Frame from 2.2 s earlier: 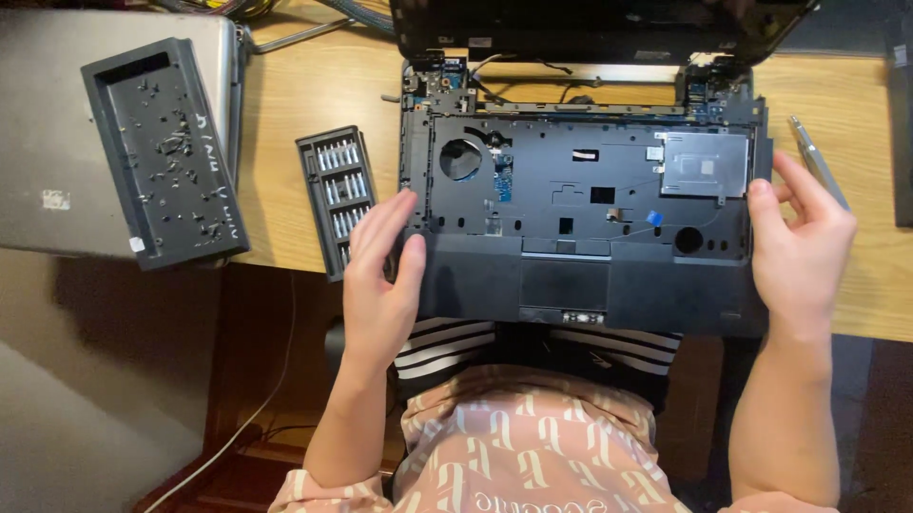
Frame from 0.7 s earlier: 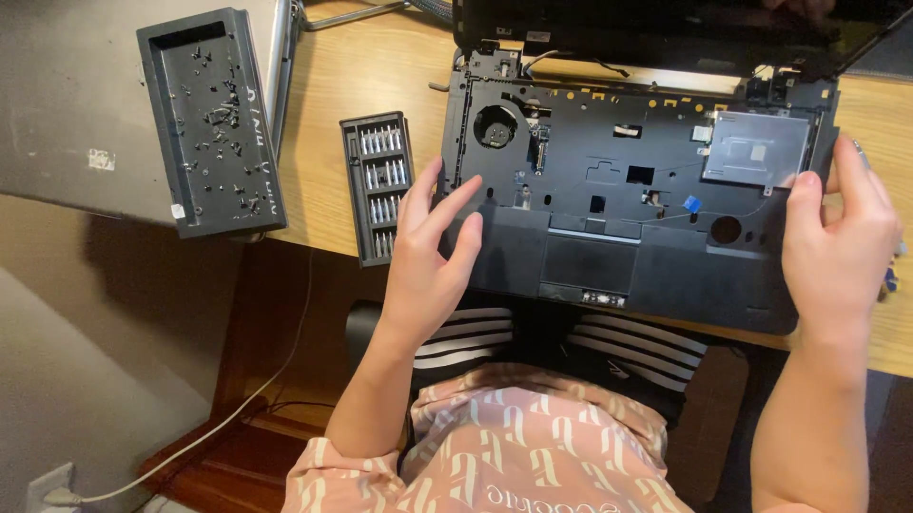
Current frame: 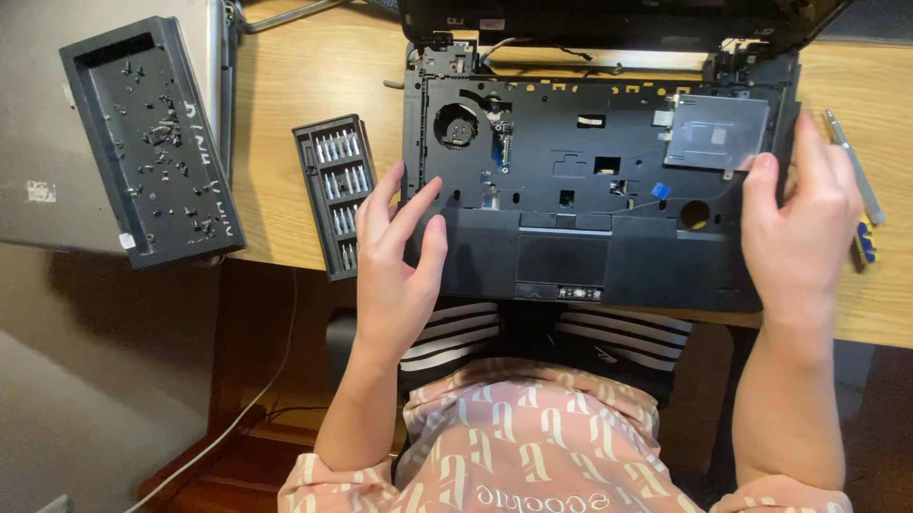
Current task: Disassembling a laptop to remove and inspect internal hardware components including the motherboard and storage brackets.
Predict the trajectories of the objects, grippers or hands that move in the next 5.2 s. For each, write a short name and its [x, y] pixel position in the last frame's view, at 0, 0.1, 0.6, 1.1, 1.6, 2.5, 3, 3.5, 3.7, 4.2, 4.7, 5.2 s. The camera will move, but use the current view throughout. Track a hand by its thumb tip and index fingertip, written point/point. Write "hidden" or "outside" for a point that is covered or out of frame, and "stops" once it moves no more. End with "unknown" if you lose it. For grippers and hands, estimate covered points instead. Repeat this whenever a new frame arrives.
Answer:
black laptop palmrest cover: [588, 188] [588, 189] [581, 182] [571, 172] [577, 160] [565, 172] [842, 209] outside outside outside outside outside
flat metal card reader bracket: [716, 134] [716, 134] [716, 134] [702, 142] [887, 100] [897, 110] stops
small blue circuit board: hidden hidden outside outside outside outside outside outside outside outside outside [901, 154]
left hand: [441, 224]/[438, 185] [441, 224]/[437, 183] [451, 222]/[445, 179] [464, 223]/[458, 179] [458, 223]/[452, 179] [366, 247]/[374, 228] [541, 254]/[555, 226] [570, 234]/[579, 210] [574, 237]/[586, 216] [572, 237]/[585, 219] [574, 236]/[589, 221] [575, 239]/[593, 226]
right hand: [766, 160]/[803, 120] [760, 165]/[798, 120] [738, 162]/[787, 109] [692, 177]/[714, 121] [906, 127]/[912, 122] [773, 252]/[786, 199] outside outside outside outside outside outside

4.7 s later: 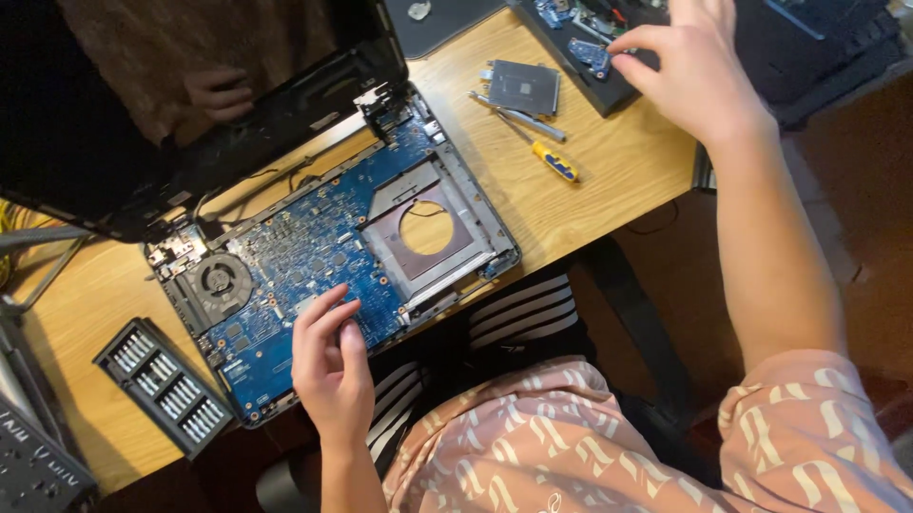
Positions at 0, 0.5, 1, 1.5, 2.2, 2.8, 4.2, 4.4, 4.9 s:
flat metal card reader bracket: [524, 88] [524, 88] [524, 88] [524, 88] [524, 88] [510, 93] [459, 304] [453, 305] [449, 310]
small blue circuit board: [589, 57] [525, 122] [445, 204] [395, 302] [395, 309] [379, 318] [381, 332] [388, 329] [391, 328]
left hand: [349, 323]/[354, 305] [349, 325]/[355, 307] [381, 307]/[372, 275] [377, 315]/[365, 277] [397, 325]/[377, 275] [372, 319]/[379, 289] [381, 340]/[387, 319] [380, 336]/[389, 315] [388, 339]/[392, 317]
right hand: [624, 69]/[623, 55] [611, 54]/[618, 41] [469, 198]/[458, 186] [433, 290]/[419, 276] [424, 286]/[405, 266] [510, 117]/[509, 76] [450, 311]/[431, 274] [444, 310]/[423, 275] [439, 316]/[419, 282]

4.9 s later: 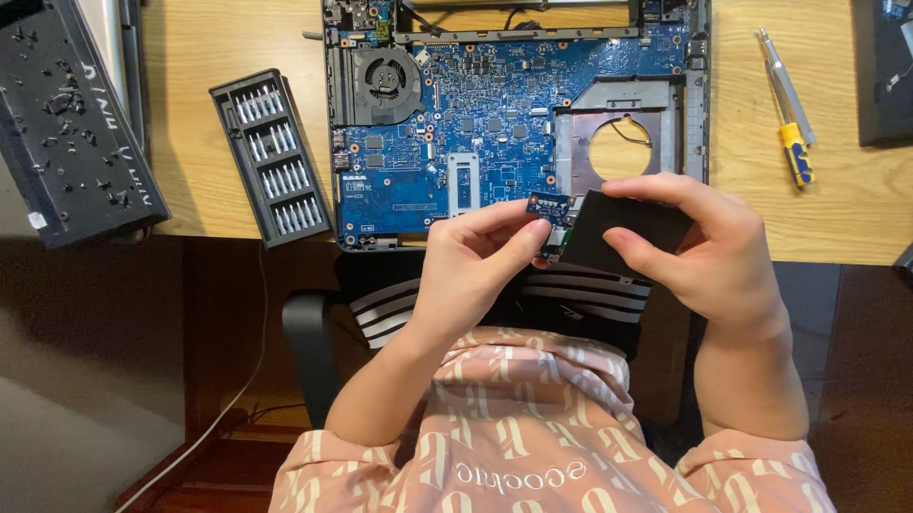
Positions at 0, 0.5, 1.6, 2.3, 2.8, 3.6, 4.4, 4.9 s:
flat metal card reader bracket: [622, 237] [616, 242] [646, 270] [618, 252] [603, 258] [598, 275] [588, 265] [590, 255]
small blue circuit board: [552, 222] [551, 228] [561, 284] [589, 199] [581, 200] [556, 276] [536, 250] [522, 233]
left hand: [539, 231]/[547, 210] [536, 235]/[543, 216] [552, 278]/[564, 237] [561, 264]/[562, 194] [553, 240]/[553, 199] [535, 274]/[547, 263] [546, 268]/[546, 250] [522, 248]/[521, 234]
right hand: [610, 237]/[616, 189] [606, 245]/[617, 199] [623, 287]/[643, 306] [619, 245]/[648, 234] [605, 249]/[636, 237] [590, 274]/[617, 266] [573, 273]/[596, 267] [560, 253]/[577, 236]

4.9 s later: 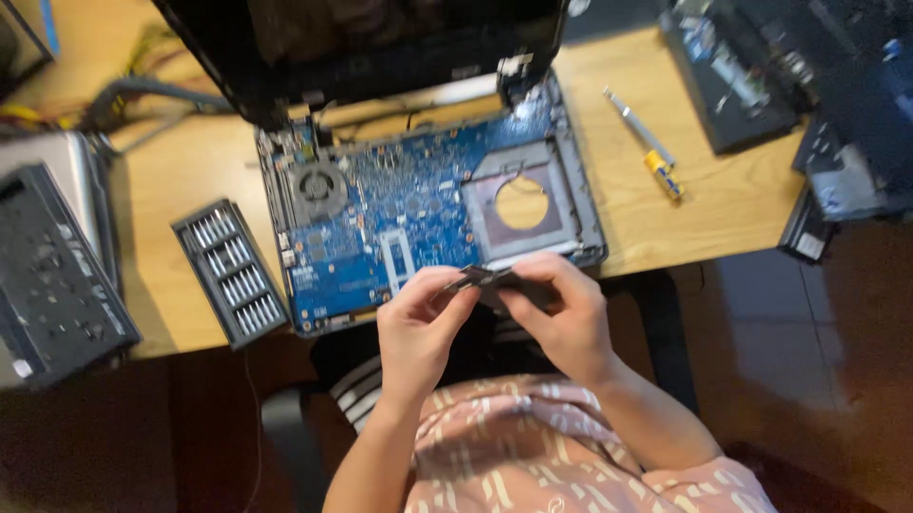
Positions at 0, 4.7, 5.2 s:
flat metal card reader bracket: [521, 288] [357, 171] [357, 171]
small blue circuit board: [471, 279] [386, 208] [386, 208]
silver precision screwdriver: [642, 128] [553, 137] [560, 231]
left hand: [473, 292]/[470, 281] outside/[23, 288] [191, 298]/[212, 300]
right hand: [506, 291]/[518, 274] [529, 159]/[524, 137] [491, 254]/[488, 237]

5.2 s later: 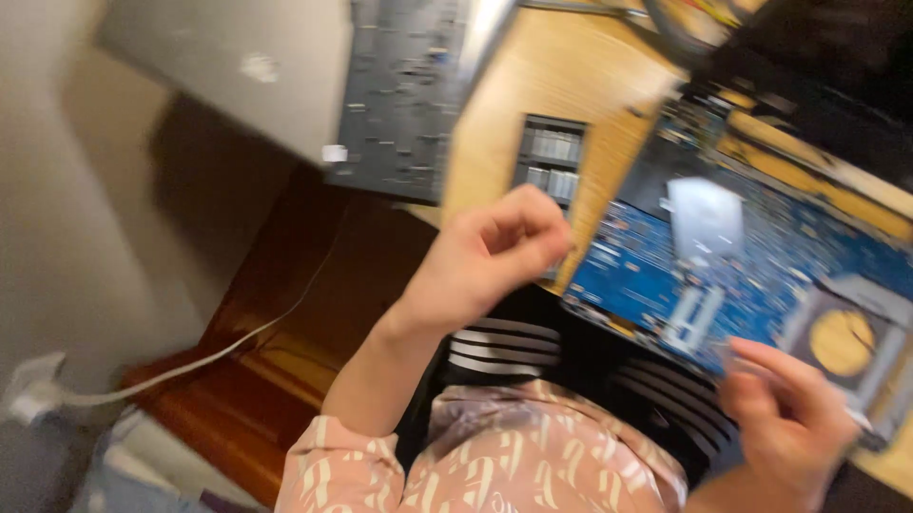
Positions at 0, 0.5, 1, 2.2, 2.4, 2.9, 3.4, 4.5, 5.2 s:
flat metal card reader bracket: [705, 217] [705, 217] [705, 217] [705, 217] [708, 218] [702, 211] [748, 259] [775, 355] [777, 349]
small blue circuit board: [708, 271] [708, 271] [708, 271] [708, 271] [706, 263] [690, 260] [793, 302] [795, 396] [791, 396]
silver precision screwdriver: [813, 402] [731, 450] [756, 465] [794, 460] [789, 453] [788, 442] [827, 395] [873, 414] [864, 410]
tiny black screw: hidden [720, 410] [726, 413] [763, 406] [751, 387] [763, 383] [837, 360] [898, 361] [895, 362]
left hand: [556, 243]/[559, 253] [710, 399]/[709, 394] [713, 407]/[715, 403] [711, 260]/[748, 221] [694, 274]/[753, 208] [668, 265]/[716, 190] [761, 317]/[749, 255] [808, 380]/[819, 338] [797, 361]/[785, 330]
right hand: [744, 373]/[747, 354] [724, 447]/[728, 422] [737, 452]/[751, 431] [770, 441]/[796, 429] [770, 439]/[797, 426] [773, 433]/[802, 416] [821, 411]/[821, 392] [826, 403]/[831, 412] [817, 403]/[822, 414]

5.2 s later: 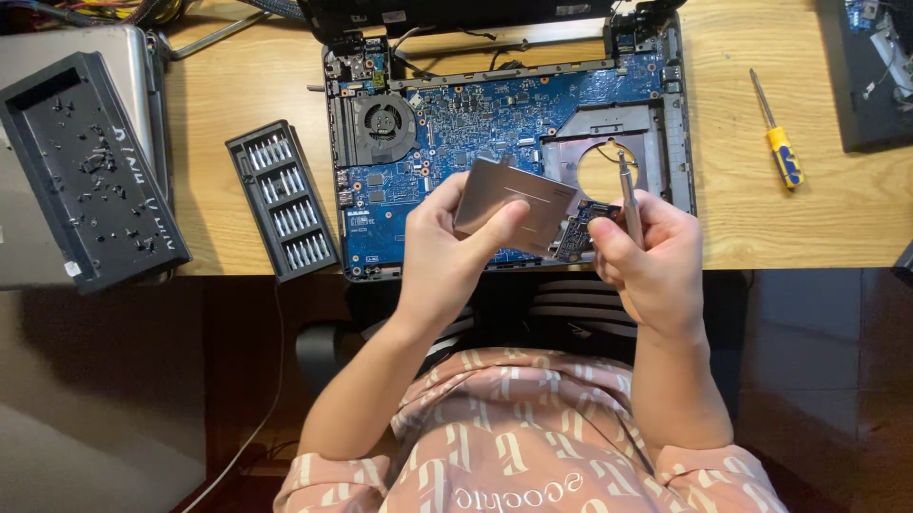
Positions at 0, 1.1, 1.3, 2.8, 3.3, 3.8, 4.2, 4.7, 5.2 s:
flat metal card reader bracket: [515, 208] [510, 222] [509, 222] [501, 213] [502, 219] [504, 224] [510, 222] [520, 212] [518, 212]
silver precision screwdriver: [631, 204] [629, 213] [628, 217] [620, 220] [620, 221] [624, 227] [638, 231] [648, 221] [639, 223]
tiny black screw: [621, 151] [623, 163] [621, 165] [615, 170] [615, 171] [620, 177] [645, 183] [656, 170] [646, 173]
left hand: [519, 210]/[511, 189] [519, 223]/[509, 206] [506, 220]/[520, 215] [551, 251]/[539, 223] [552, 253]/[542, 239] [555, 257]/[549, 244] [558, 253]/[551, 225] [549, 248]/[553, 240] [563, 265]/[562, 244]
right hand: [597, 224]/[608, 230] [592, 231]/[605, 236] [590, 235]/[606, 242] [582, 236]/[601, 246] [581, 237]/[602, 248] [583, 238]/[602, 251] [595, 243]/[613, 251] [606, 234]/[626, 237] [599, 237]/[618, 240]

